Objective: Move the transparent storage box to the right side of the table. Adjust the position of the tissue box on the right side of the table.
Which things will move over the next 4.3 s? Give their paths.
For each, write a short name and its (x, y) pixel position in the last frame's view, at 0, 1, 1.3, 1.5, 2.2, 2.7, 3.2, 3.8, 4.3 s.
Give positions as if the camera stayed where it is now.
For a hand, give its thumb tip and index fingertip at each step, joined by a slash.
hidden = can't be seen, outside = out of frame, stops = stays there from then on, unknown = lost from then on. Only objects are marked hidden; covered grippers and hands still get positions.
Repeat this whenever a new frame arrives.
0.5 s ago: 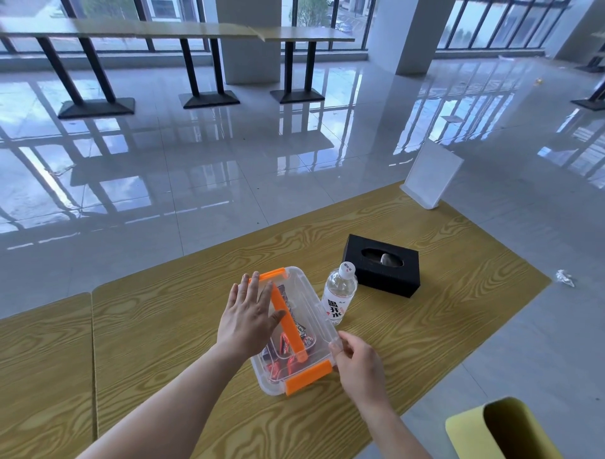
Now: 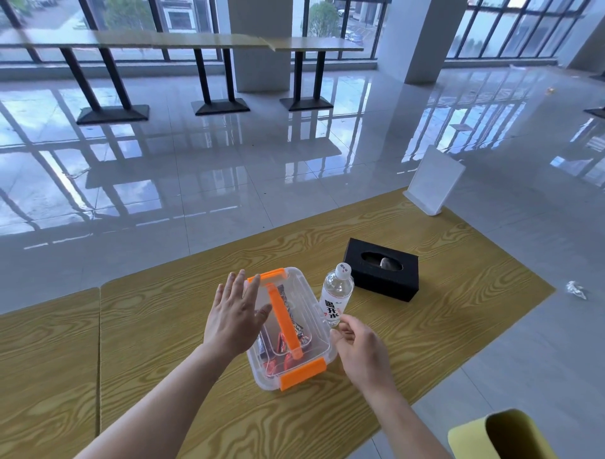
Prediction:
black tissue box: (381, 268) (381, 268) (381, 268) (381, 268) (381, 268) (384, 266) (388, 266) (411, 240) (407, 226)
left hand: (269, 300)/(254, 270) (294, 318)/(273, 274) (349, 319)/(324, 271) (393, 317)/(368, 274) (399, 267)/(376, 246) (375, 257)/(352, 242) (371, 251)/(365, 250) (397, 230)/(394, 231) (396, 220)/(393, 219)
right hand: (333, 329)/(341, 310) (350, 320)/(351, 295) (393, 312)/(394, 288) (424, 299)/(421, 278) (437, 271)/(436, 258) (412, 262)/(422, 248) (413, 264)/(419, 250) (434, 237)/(432, 226) (429, 218)/(426, 208)

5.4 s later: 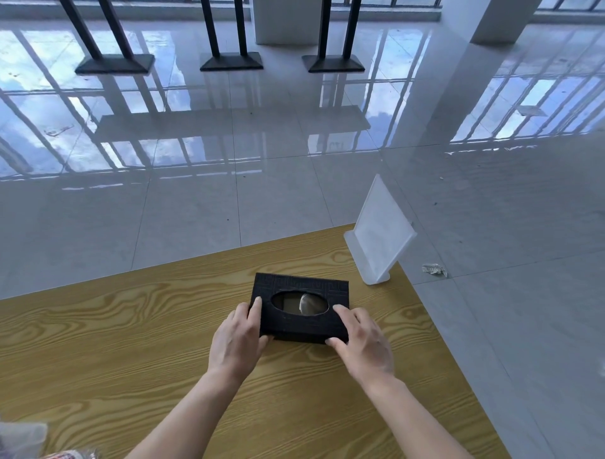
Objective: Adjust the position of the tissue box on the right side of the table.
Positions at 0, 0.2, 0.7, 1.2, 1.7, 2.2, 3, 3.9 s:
black tissue box: (301, 307) (302, 303) (305, 283) (304, 279) (305, 271) (309, 270) stops
left hand: (266, 348)/(256, 305) (274, 338)/(258, 301) (281, 315)/(265, 282) (281, 317)/(274, 287) (281, 307)/(275, 279) (284, 303)/(279, 276) (287, 294)/(283, 273) (286, 294)/(282, 274)
right hand: (328, 339)/(337, 305) (332, 330)/(339, 300) (341, 300)/(341, 273) (340, 292)/(341, 270) (342, 284)/(342, 263) (368, 268)/(349, 250) (362, 263)/(346, 253) (359, 269)/(348, 258)

